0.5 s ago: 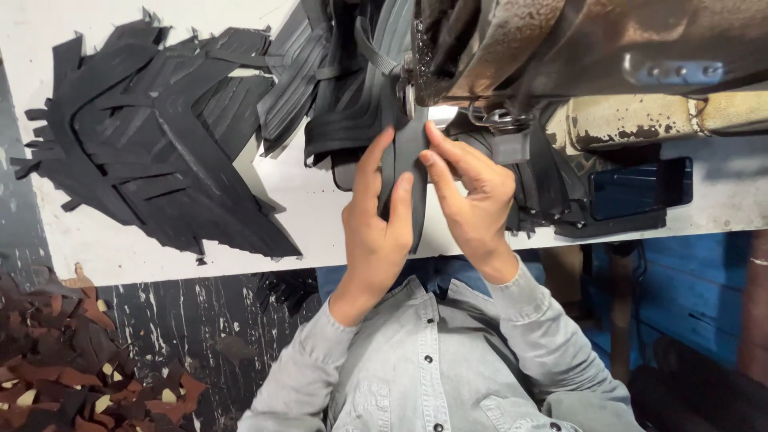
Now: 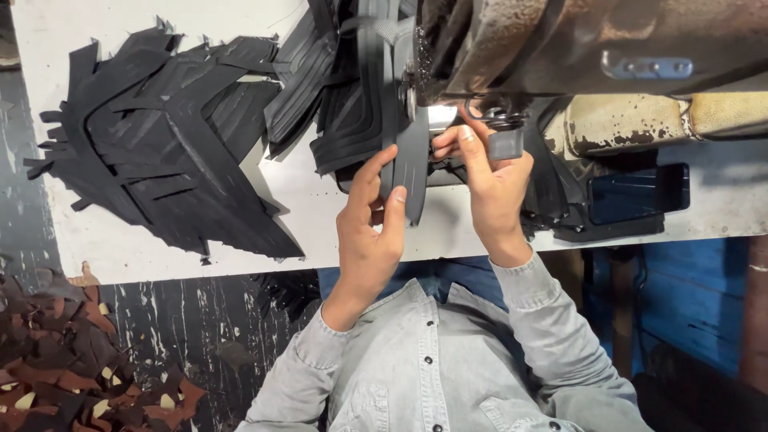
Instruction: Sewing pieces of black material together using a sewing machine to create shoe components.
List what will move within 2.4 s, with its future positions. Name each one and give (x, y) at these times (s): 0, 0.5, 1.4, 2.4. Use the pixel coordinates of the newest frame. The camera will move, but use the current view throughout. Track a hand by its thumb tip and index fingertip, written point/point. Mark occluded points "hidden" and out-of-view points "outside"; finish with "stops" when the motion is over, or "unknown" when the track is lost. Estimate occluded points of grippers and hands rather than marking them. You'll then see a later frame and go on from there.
dark grey material strip: (410, 138) (404, 80) hidden (405, 44)
left hand: (402, 191)/(393, 148) (400, 131)/(390, 93) (404, 181)/(380, 156) (385, 181)/(377, 155)
right hand: (466, 132)/(459, 109) (467, 175)/(471, 181) (468, 228)/(474, 238) (467, 228)/(464, 237)

